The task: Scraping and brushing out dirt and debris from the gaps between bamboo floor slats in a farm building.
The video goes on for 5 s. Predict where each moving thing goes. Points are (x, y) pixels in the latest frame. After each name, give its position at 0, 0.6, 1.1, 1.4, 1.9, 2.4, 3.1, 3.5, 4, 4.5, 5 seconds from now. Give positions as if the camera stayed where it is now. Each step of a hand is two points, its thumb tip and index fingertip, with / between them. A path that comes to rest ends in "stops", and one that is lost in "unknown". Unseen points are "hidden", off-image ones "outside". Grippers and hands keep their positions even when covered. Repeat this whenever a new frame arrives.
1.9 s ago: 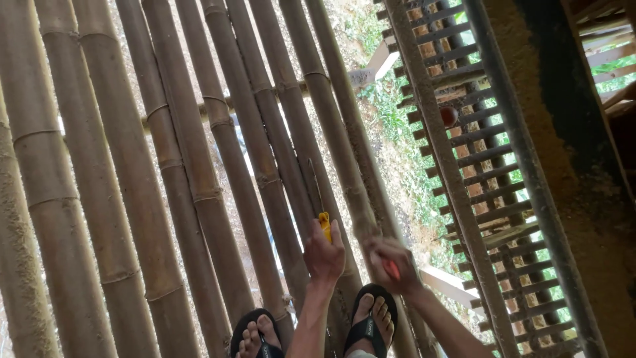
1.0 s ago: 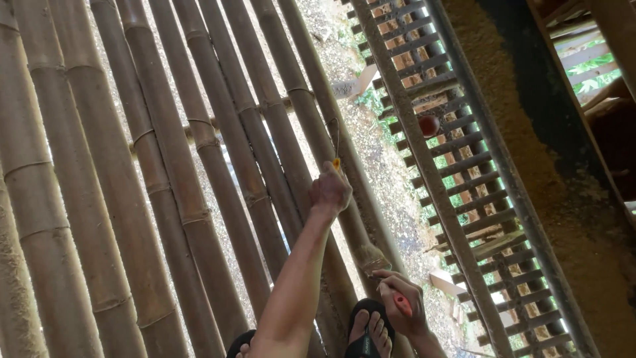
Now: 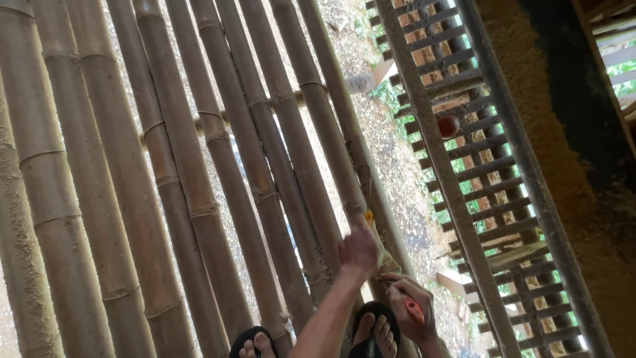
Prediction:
yellow-handled metal hook scraper: (369, 212) (366, 202) (374, 232) (385, 262) (374, 230) (368, 211) (375, 230) (372, 217) (358, 193) (360, 235) (334, 182)
red-handled paintbrush: (399, 290) (401, 290) (415, 308) (418, 310) (415, 299) (406, 267) (407, 271) (407, 272) (404, 257) (361, 134) (367, 164)
left hand: (368, 222)/(369, 223) (365, 218)/(372, 230) (374, 241)/(372, 239) (389, 270)/(391, 279) (375, 243)/(373, 242) (368, 224)/(363, 218) (377, 239)/(374, 247) (376, 227)/(371, 231) (358, 197)/(358, 202) (370, 250)/(363, 251) (348, 191)/(339, 197)
right hand: (393, 290)/(386, 294) (395, 292)/(387, 297) (413, 308)/(402, 313) (413, 310)/(402, 313) (414, 301)/(402, 304) (401, 272)/(393, 270) (403, 277)/(395, 276) (404, 278)/(396, 278) (401, 261)/(391, 263) (355, 133)/(348, 137) (364, 167)/(360, 169)

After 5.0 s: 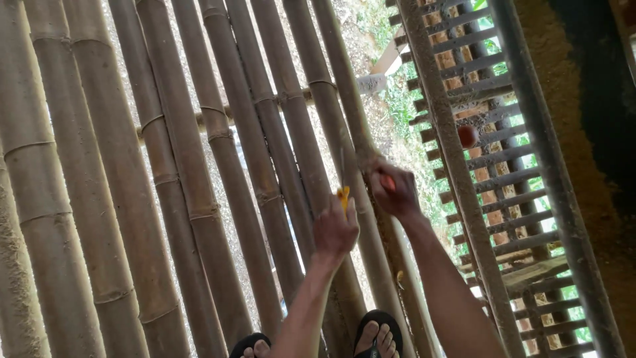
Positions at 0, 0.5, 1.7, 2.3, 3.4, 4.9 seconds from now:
yellow-handled metal hook scraper: (343, 190) (358, 183) (353, 146) (354, 173) (331, 209) (355, 206)
red-handled paintbrush: (379, 172) (392, 225) (393, 226) (395, 227) (379, 176) (406, 270)
left hand: (358, 200)/(347, 204) (366, 194)/(358, 199) (355, 170)/(346, 167) (356, 196)/(350, 187) (345, 220)/(339, 225) (370, 218)/(358, 222)
right hand: (375, 175)/(371, 177) (388, 230)/(382, 231) (389, 230)/(383, 231) (390, 230)/(383, 232) (370, 178)/(366, 173) (401, 275)/(396, 276)

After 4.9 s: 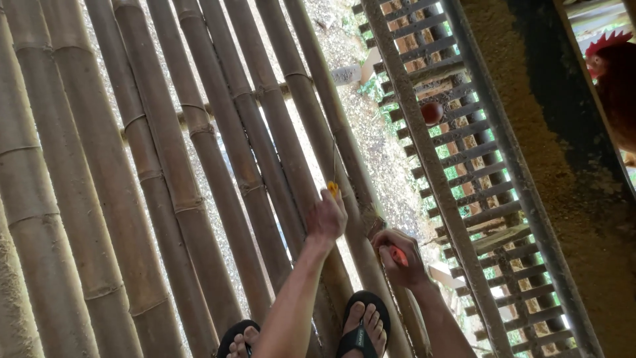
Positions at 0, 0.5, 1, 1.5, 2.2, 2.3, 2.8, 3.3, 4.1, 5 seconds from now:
yellow-handled metal hook scraper: (333, 184) (337, 180) (332, 169) (340, 206) (342, 203) (339, 200) (331, 178) (331, 180) (325, 218) (353, 224)
red-handled paintbrush: (386, 242) (384, 240) (385, 239) (386, 238) (387, 242) (386, 242) (386, 241) (385, 241) (370, 213) (396, 274)
left hand: (347, 193)/(338, 200) (347, 189)/(341, 192) (338, 179)/(333, 183) (352, 214)/(348, 222) (352, 212)/(348, 222) (346, 208)/(346, 218) (341, 182)/(338, 194) (334, 184)/(340, 195) (338, 226)/(337, 235) (360, 233)/(359, 241)
right hand: (381, 247)/(376, 249) (380, 247)/(374, 248) (380, 246)/(375, 246) (380, 247)/(375, 246) (380, 248)/(375, 248) (379, 248)/(375, 247) (379, 248)/(374, 248) (381, 249)/(373, 246) (366, 224)/(362, 222) (391, 281)/(383, 277)

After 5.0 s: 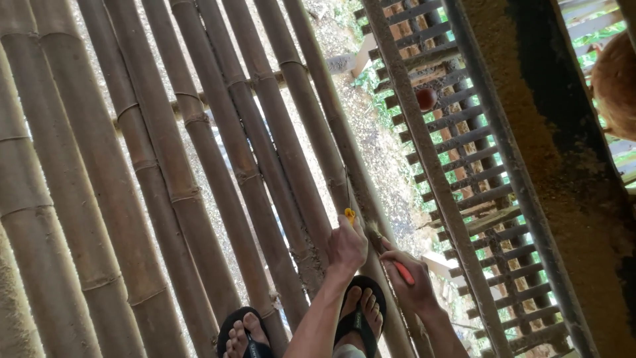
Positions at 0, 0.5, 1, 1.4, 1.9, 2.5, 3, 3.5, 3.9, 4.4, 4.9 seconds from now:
yellow-handled metal hook scraper: (349, 211) (342, 210) (324, 206) (334, 204) (333, 200) (340, 186) (326, 185) (328, 185) (333, 195) (316, 193) (253, 147)
red-handled paintbrush: (392, 258) (393, 254) (376, 209) (375, 187) (374, 197) (369, 193) (359, 155) (376, 198) (385, 232) (385, 235) (317, 251)
left hand: (356, 218)/(355, 227) (348, 215)/(350, 226) (334, 208)/(329, 227) (345, 212)/(339, 216) (346, 209)/(341, 214) (352, 194)/(348, 203) (335, 191)/(332, 202) (337, 193)/(337, 206) (344, 201)/(340, 212) (322, 200)/(323, 201) (259, 157)/(254, 162)
right hand: (386, 264)/(379, 261) (388, 260)/(380, 257) (373, 219)/(366, 213) (372, 193)/(366, 192) (370, 203)/(365, 201) (365, 198)/(360, 195) (357, 162)/(353, 160) (371, 204)/(365, 203) (381, 237)/(375, 238) (384, 237)/(374, 239) (319, 258)/(314, 260)

